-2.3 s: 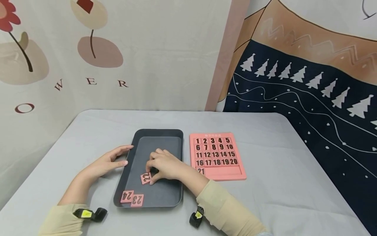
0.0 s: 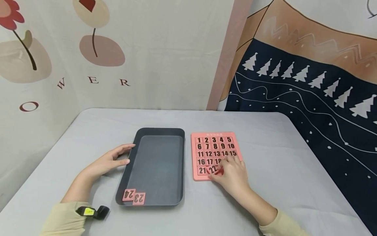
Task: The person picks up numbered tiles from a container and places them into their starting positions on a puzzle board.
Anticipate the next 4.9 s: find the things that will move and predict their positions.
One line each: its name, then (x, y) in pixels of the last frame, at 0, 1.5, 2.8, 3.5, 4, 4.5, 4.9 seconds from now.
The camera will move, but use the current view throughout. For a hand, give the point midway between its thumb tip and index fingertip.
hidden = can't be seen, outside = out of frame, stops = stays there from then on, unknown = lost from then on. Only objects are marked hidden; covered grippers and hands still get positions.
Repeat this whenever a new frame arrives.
pink number 23 tile: (139, 198) (139, 198) (139, 199) (150, 197) (154, 197) (168, 177) (190, 167)
right hand: (210, 177) (159, 179) (135, 199) (148, 197) (152, 198) (166, 183) (187, 174)

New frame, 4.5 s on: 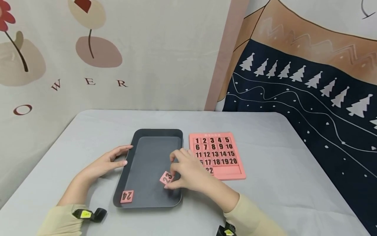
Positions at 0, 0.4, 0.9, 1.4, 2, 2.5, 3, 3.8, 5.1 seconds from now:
pink number 23 tile: (167, 178) (188, 168) (213, 167) (220, 170) stops
pink number 24 tile: (127, 196) (127, 196) (127, 196) (127, 196) (127, 196) (127, 196) (127, 196) (126, 197) (135, 190)
right hand: (164, 184) (185, 174) (209, 173) (215, 176) (214, 173) (180, 169) (139, 189) (121, 201) (132, 193)

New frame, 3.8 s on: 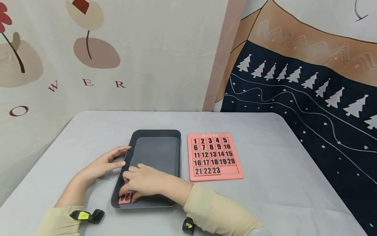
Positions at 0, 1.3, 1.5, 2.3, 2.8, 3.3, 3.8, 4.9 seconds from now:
pink number 24 tile: (125, 198) (134, 191) (141, 185) (182, 168) (208, 165) (223, 167) (228, 170) (225, 170)
right hand: (120, 202) (131, 195) (138, 189) (177, 173) (204, 172) (219, 173) (223, 175) (224, 172)

